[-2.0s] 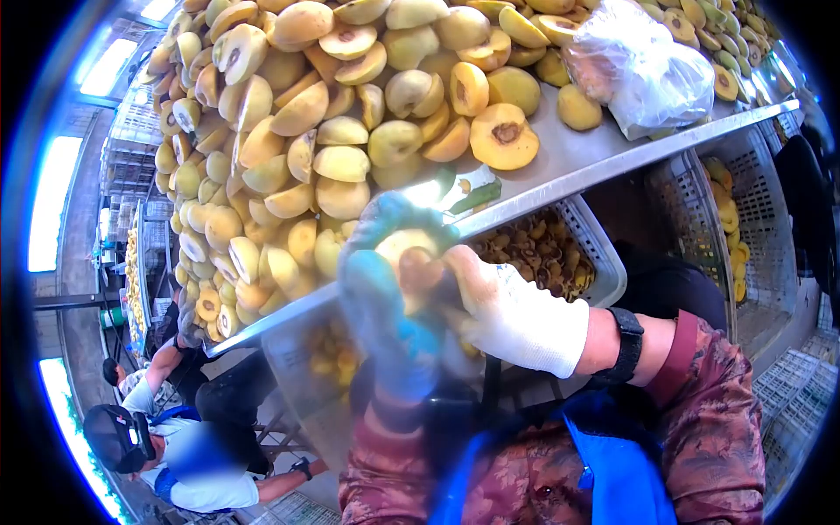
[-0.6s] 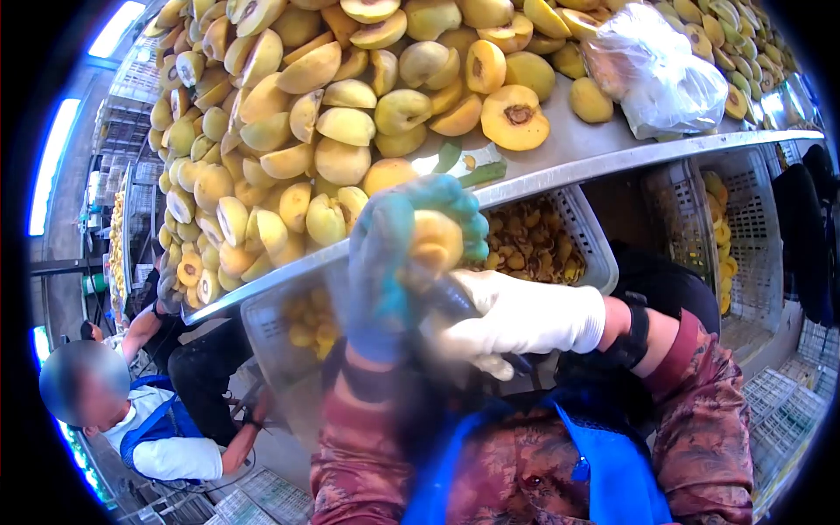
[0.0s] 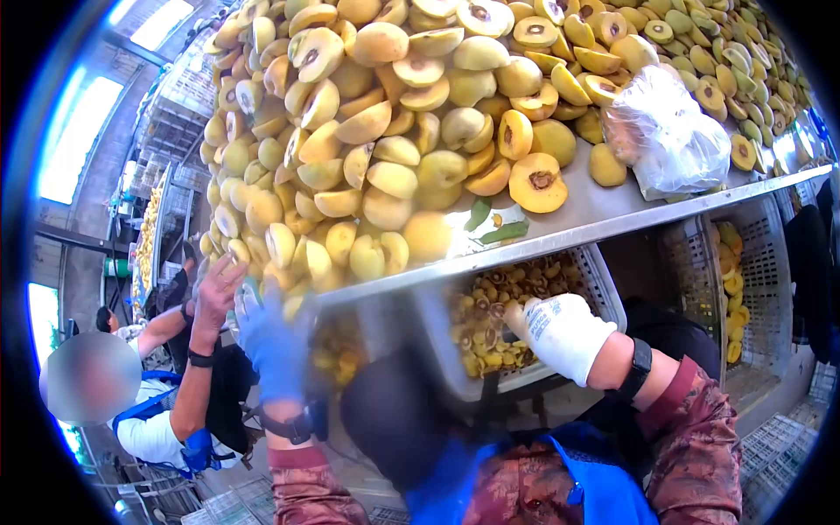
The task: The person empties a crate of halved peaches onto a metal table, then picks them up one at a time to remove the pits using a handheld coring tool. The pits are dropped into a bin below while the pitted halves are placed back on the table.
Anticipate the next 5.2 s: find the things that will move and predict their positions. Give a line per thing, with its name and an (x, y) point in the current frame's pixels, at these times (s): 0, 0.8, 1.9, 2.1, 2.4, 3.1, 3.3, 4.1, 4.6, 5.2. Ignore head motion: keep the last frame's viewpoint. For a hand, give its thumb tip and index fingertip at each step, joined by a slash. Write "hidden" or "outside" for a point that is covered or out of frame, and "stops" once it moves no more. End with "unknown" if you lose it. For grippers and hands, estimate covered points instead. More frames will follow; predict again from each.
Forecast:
black-handled coring tool: (512, 333) (513, 266) (479, 288) (476, 287) (475, 299) (461, 315) (456, 317) (474, 345) (467, 348) (462, 345)
yellow peach half: (392, 180) (399, 149) (431, 274) (443, 277) (452, 284) (447, 291) (447, 291) (476, 304) (456, 302) (422, 288)
left hand: (301, 301)/(267, 273) (380, 181)/(399, 148) (369, 249)/(422, 215) (394, 254)/(438, 222) (427, 267)/(442, 237) (419, 280)/(427, 249) (425, 282)/(428, 249) (465, 294)/(477, 276) (463, 304)/(478, 284) (412, 264)/(442, 247)
right hand: (530, 332)/(519, 320) (494, 289)/(500, 259) (470, 315)/(477, 275) (468, 302)/(481, 284) (485, 283)/(486, 327) (448, 322)/(452, 313) (445, 332)/(452, 308) (461, 368)/(466, 354) (457, 377)/(460, 354) (442, 368)/(441, 338)

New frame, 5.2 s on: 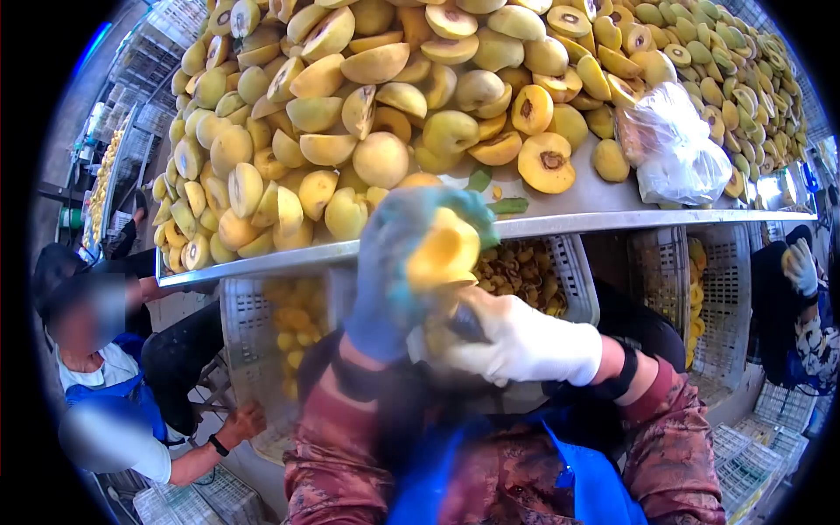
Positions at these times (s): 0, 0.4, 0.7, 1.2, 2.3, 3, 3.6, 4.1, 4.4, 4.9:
black-handled coring tool: (466, 323) (507, 316) (489, 324) (515, 265) (480, 269) (464, 289) (506, 319) (509, 314) (498, 323) (487, 310)
yellow peach half: (289, 211) (289, 211) (289, 211) (455, 248) (457, 246) (470, 254) (484, 271) (386, 256) hidden hidden
left hand: (445, 221)/(463, 209) (252, 260)/(246, 243) (305, 240)/(268, 200) (408, 277)/(456, 229) (448, 225)/(443, 196) (458, 221)/(469, 209) (467, 219)/(489, 225) (351, 213)/(375, 199) (278, 253)/(245, 206) (338, 177)/(331, 141)
right hand: (444, 348)/(439, 313) (526, 316)/(518, 307) (512, 328)/(501, 314) (486, 259)/(464, 247) (494, 257)/(475, 289) (461, 309)/(468, 287) (493, 351)/(507, 359) (524, 312)/(517, 308) (519, 320)/(513, 312) (493, 323)/(492, 300)

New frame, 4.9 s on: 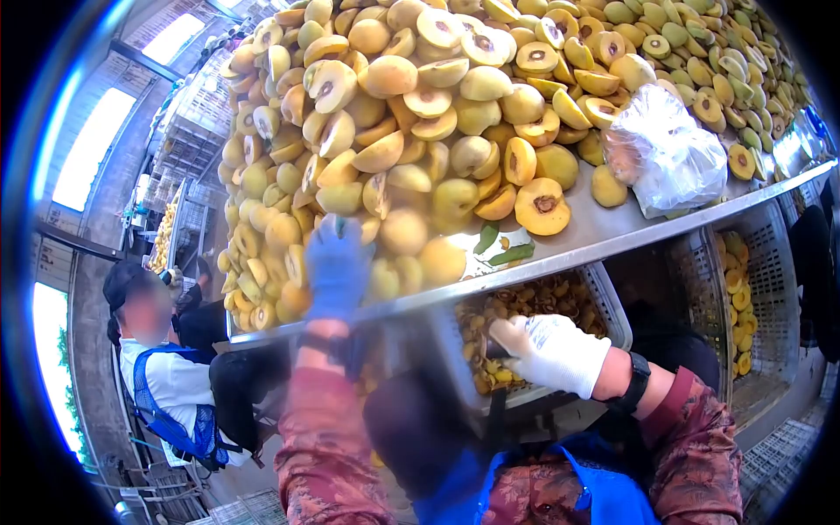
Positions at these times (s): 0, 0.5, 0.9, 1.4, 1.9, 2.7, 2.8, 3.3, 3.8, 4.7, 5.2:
black-handled coring tool: (497, 348) (528, 293) (498, 300) (484, 306) (474, 330) (489, 349) (490, 350) (493, 352) (501, 375) (489, 373) (534, 353)
yellow peach half: (344, 226) (477, 293) (448, 288) (458, 296) (463, 306) (494, 310) (496, 311) (493, 314) (486, 330) (481, 324) (334, 334)
left hand: (369, 250)/(357, 224) (462, 328)/(444, 264) (392, 261)/(440, 235) (417, 286)/(450, 253) (450, 304)/(445, 260) (474, 296)/(480, 268) (479, 293)/(485, 271) (492, 296)/(496, 277) (509, 340)/(515, 312) (466, 310)/(489, 280) (312, 318)/(322, 290)
right hand: (503, 359)/(502, 339) (493, 287)/(485, 285) (479, 322)/(492, 287) (487, 297)/(486, 319) (474, 338)/(480, 326) (476, 367)/(481, 341) (477, 368)/(484, 341) (480, 373)/(484, 355) (480, 398)/(498, 396) (472, 400)/(483, 408) (550, 350)/(543, 344)

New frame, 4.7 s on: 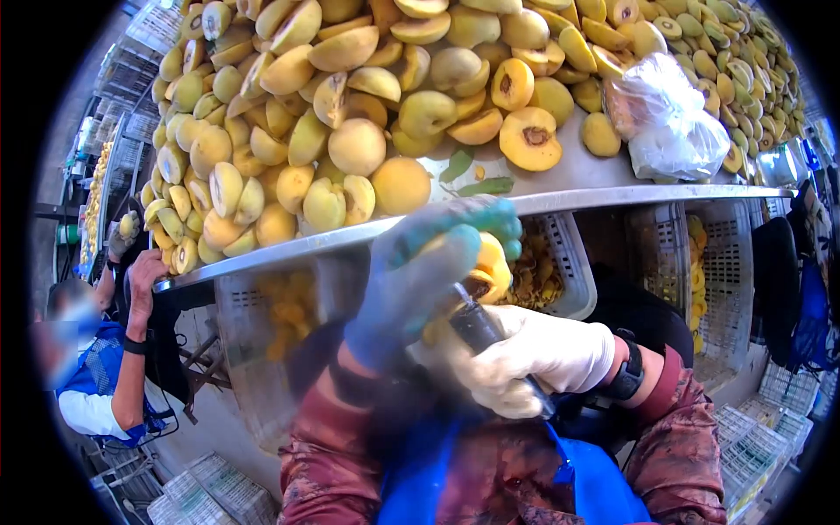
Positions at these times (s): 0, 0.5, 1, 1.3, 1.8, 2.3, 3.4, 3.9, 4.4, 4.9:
black-handled coring tool: (483, 335) (501, 305) (477, 312) (476, 316) (481, 290) (488, 256) (467, 276) (443, 286) (459, 292) (480, 321)
yellow peach half: (480, 266) (262, 276) hidden hidden hidden hidden hidden hidden hidden hidden
yellow peach half: (357, 146) (357, 146) (359, 133) (358, 146) (357, 171) (357, 204) (419, 254) (432, 252) (441, 241) (456, 260)
left hand: (466, 244)/(488, 208) (233, 254)/(250, 214) (359, 169)/(383, 133) (365, 157)/(373, 150) (340, 157)/(363, 136) (324, 190)/(358, 149) (380, 210)/(436, 196) (415, 202)/(448, 196) (469, 242)/(465, 208) (486, 272)/(496, 241)
right hand: (465, 372)/(473, 380) (521, 303)/(511, 295) (502, 314)/(477, 284) (495, 318)/(482, 303) (507, 304)/(499, 289) (471, 295)/(477, 250) (480, 244)/(453, 289) (452, 283)/(449, 283) (448, 319)/(452, 301) (457, 347)/(480, 346)

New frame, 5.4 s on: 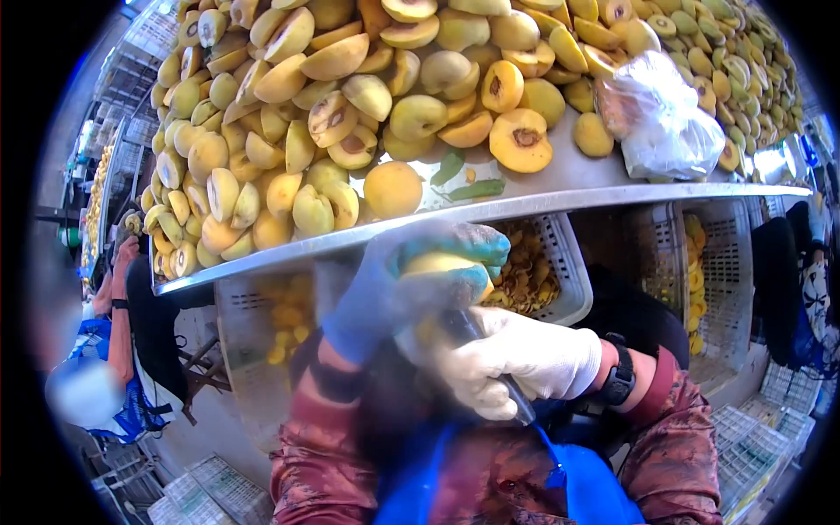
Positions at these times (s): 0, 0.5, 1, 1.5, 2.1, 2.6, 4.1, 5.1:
black-handled coring tool: (470, 336) (459, 346) (447, 307) hidden hidden hidden (440, 251) (430, 287)
yellow peach half: (446, 273) (441, 280) (450, 240) (394, 240) hidden hidden hidden hidden
yellow peach half: (312, 210) (312, 210) (312, 210) (312, 210) (312, 210) hidden (415, 223) (413, 249)
left hand: (470, 290)/(473, 246) (447, 284)/(466, 228) (435, 225)/(440, 179) (426, 237)/(417, 205) (324, 233)/(283, 195) (369, 208)/(330, 175) (363, 192)/(405, 164) (387, 219)/(406, 191)
right hand: (443, 366)/(465, 373) (441, 383)/(461, 389) (422, 347)/(435, 336) (460, 296)/(476, 274) (484, 287)/(478, 276) (461, 301)/(460, 285) (439, 272)/(449, 239) (426, 314)/(432, 284)

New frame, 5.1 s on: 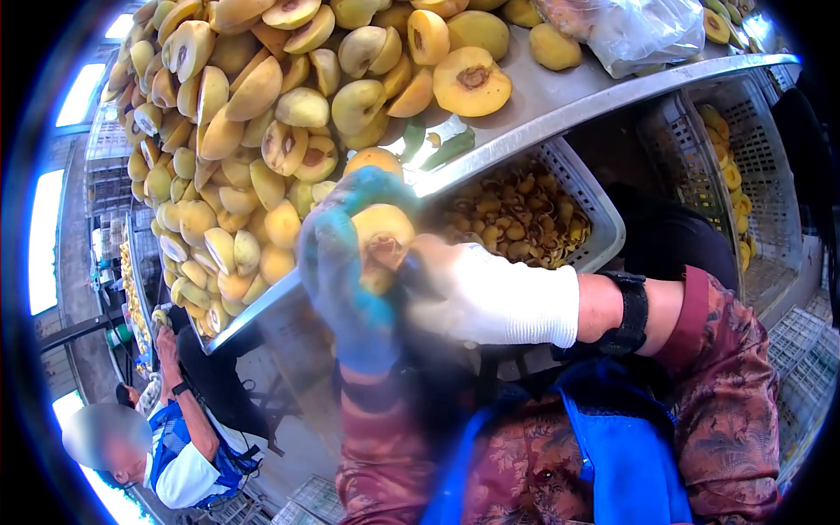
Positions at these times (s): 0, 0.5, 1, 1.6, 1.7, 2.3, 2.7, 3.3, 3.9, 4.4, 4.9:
black-handled coring tool: (415, 276) (429, 294) (429, 324) (426, 334) (425, 342) (443, 301) (427, 259) (477, 270) (473, 211) (449, 211) (414, 220)
yellow peach half: (382, 244) (397, 243) (391, 274) (373, 281) (375, 287) (310, 258) (322, 276) hidden hidden hidden hidden
yellow peach half: hidden (328, 207) (328, 207) (328, 207) (328, 207) (328, 207) (328, 207) (328, 207) (353, 164) (309, 205) (366, 217)
left hand: (325, 232)/(351, 189) (340, 223)/(384, 183) (358, 260)/(411, 217) (382, 268)/(402, 229) (383, 278)/(403, 240) (249, 228)/(325, 179) (268, 241)/(348, 202) (274, 321)/(250, 304) (406, 172)/(357, 155) (242, 224)/(286, 178) (284, 213)/(338, 159)
right hand: (414, 307)/(419, 270) (411, 336)/(413, 308) (416, 373)/(448, 369) (409, 383)/(438, 379) (414, 391)/(442, 390) (456, 316)/(438, 281) (425, 285)/(422, 254) (501, 259)/(489, 248) (496, 216)/(484, 197) (434, 249)/(431, 195) (409, 242)/(421, 216)

